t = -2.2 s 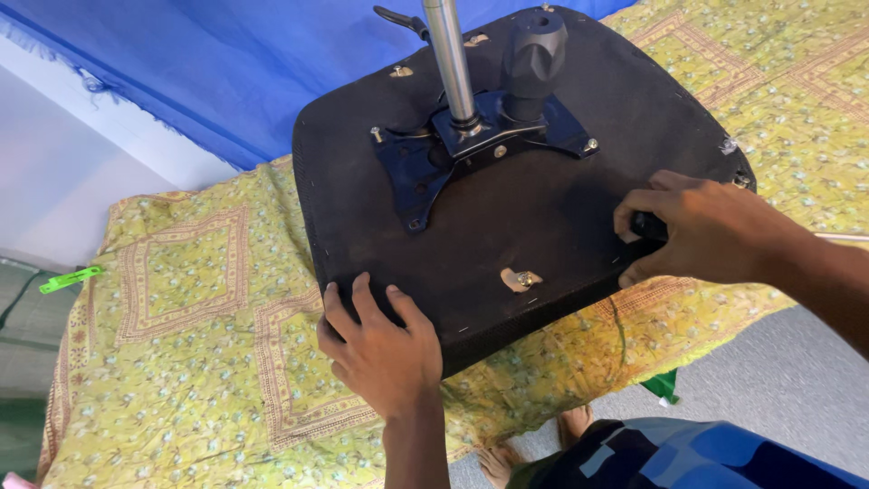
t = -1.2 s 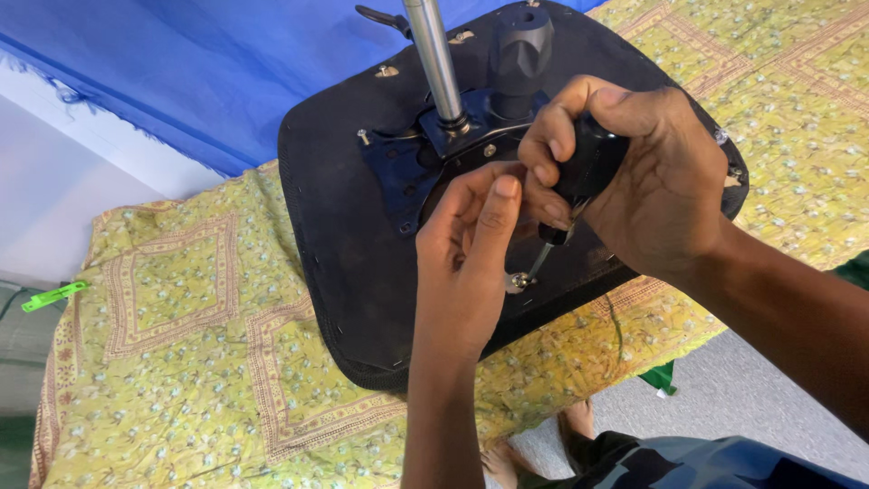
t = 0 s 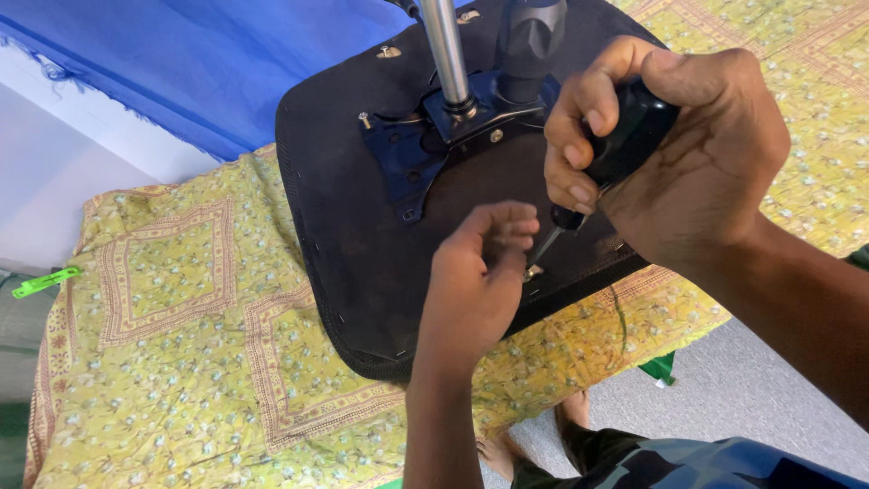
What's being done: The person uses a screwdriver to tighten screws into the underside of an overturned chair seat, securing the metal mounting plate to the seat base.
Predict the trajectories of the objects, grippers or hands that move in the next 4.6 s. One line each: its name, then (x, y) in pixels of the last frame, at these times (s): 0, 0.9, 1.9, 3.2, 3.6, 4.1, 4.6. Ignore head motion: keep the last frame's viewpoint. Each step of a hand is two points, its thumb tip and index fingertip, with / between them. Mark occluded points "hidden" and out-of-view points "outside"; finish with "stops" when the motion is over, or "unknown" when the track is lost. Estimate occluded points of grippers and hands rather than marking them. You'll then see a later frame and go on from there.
black-handled screwdriver: (603, 168) (589, 176) (538, 184) (548, 168) (552, 168) (538, 146) (541, 133)
left hand: (516, 244)/(532, 215) (522, 276)/(529, 253) (519, 226)/(528, 152) (550, 230)/(535, 205) (563, 225)/(532, 204) (562, 209)/(519, 197) (561, 192)/(517, 181)
right hand: (669, 60)/(616, 132) (639, 76)/(594, 143) (579, 94)/(510, 136) (535, 181)/(541, 93) (546, 170)/(546, 98) (550, 143)/(523, 76) (556, 115)/(543, 48)

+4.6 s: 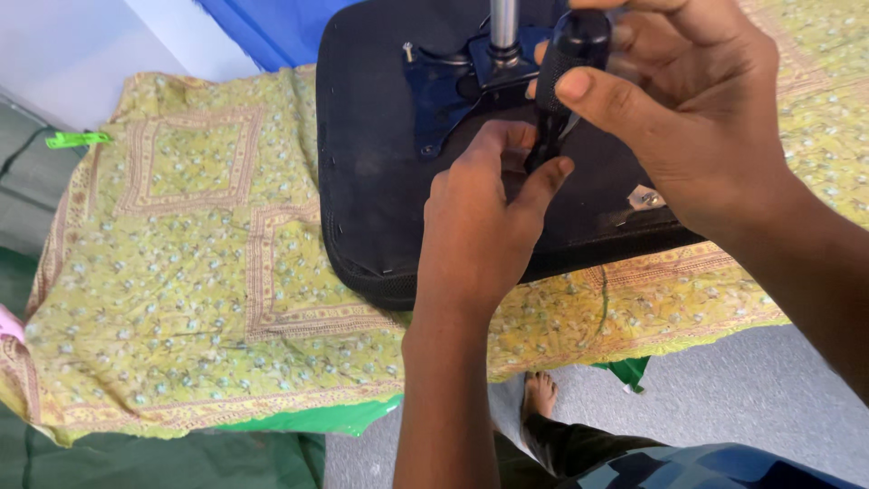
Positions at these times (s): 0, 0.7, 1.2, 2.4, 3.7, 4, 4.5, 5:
black-handled screwdriver: (559, 98) (565, 140) (573, 141) (564, 138) (570, 163) (567, 176) (591, 170) (579, 168)
left hand: (565, 164)/(529, 148) (565, 186)/(537, 161) (568, 197)/(557, 169) (600, 177)/(570, 189) (580, 195)/(576, 209) (594, 192)/(593, 190) (599, 193)/(596, 182) (599, 181)/(582, 179)
right hand: (575, 78)/(576, 6) (563, 126)/(596, 72) (585, 124)/(575, 47) (580, 102)/(566, 50) (567, 70)/(563, 138) (557, 100)/(548, 143) (637, 45)/(598, 141) (577, 78)/(568, 135)

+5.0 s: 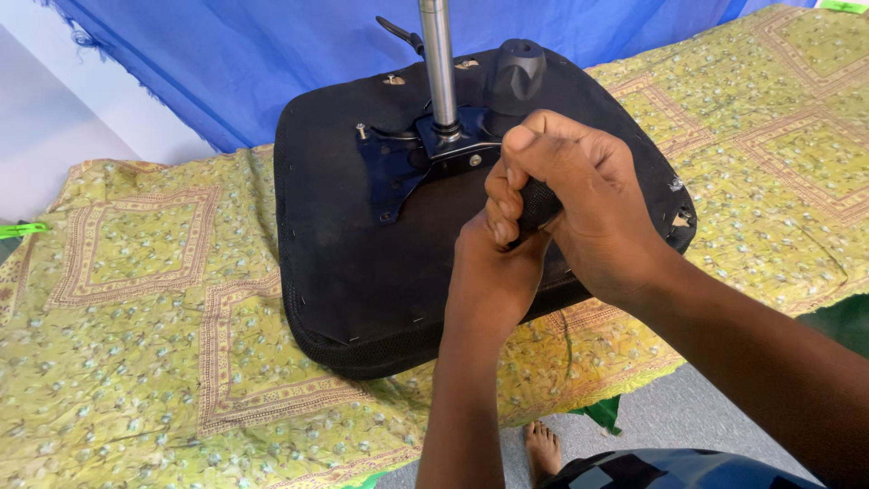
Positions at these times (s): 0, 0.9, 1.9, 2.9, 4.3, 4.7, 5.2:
black-handled screwdriver: (534, 211) (532, 207) (503, 198) (506, 192) (512, 190) (512, 255) (512, 252)
left hand: (553, 220)/(537, 219) (502, 283)/(492, 282) (496, 284)/(494, 275) (502, 283)/(499, 280) (503, 287)/(478, 290) (491, 279)/(475, 268) (467, 259)/(468, 255)
right hand: (522, 137)/(521, 184) (531, 124)/(517, 162) (505, 136)/(478, 147) (537, 117)/(480, 156) (473, 195)/(475, 194) (483, 265)/(481, 261) (461, 256)/(471, 265)

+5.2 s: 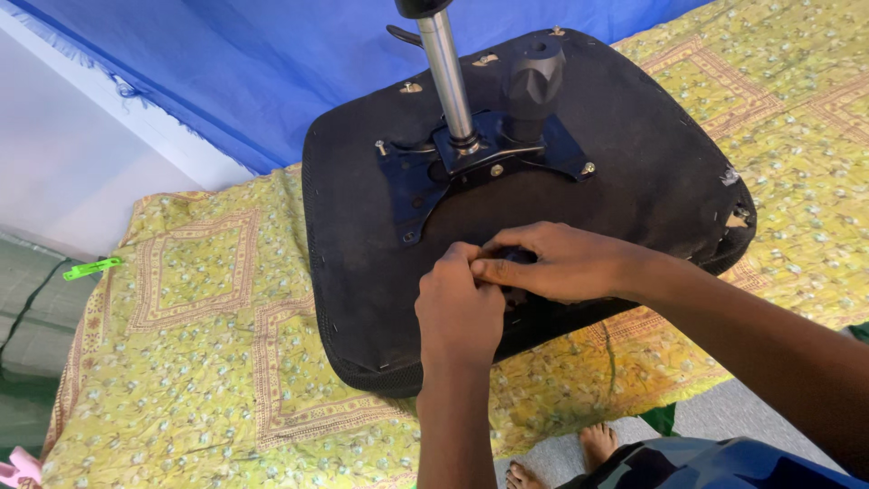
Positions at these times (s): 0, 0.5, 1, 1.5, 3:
black-handled screwdriver: (530, 259) (515, 244) (502, 220) (489, 217) (445, 175)
small silver screw: hidden (476, 256) (445, 238) (415, 220) (414, 222)
left hand: (481, 271)/(484, 265) (471, 269)/(471, 256) (457, 238)/(452, 228) (422, 223)/(412, 222) (415, 224)/(405, 225)
right hand: (474, 270)/(489, 273) (479, 265)/(479, 266) (454, 231)/(462, 237) (417, 217)/(423, 218) (403, 198)/(420, 194)

